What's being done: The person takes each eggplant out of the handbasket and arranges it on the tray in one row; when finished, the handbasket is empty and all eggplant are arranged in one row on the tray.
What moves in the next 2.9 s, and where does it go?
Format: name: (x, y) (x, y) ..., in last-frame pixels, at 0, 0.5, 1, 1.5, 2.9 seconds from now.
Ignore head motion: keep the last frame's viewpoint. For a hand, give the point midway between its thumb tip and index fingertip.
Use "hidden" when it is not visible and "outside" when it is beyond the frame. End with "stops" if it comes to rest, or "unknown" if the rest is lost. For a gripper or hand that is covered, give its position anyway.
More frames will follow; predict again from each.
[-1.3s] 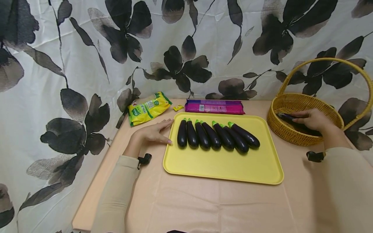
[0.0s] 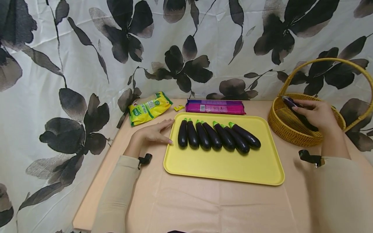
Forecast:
dark purple eggplant: (301, 114) (295, 111) (283, 116) (270, 121) (259, 138)
right hand: (293, 104) (291, 102) (278, 107) (263, 112) (249, 128)

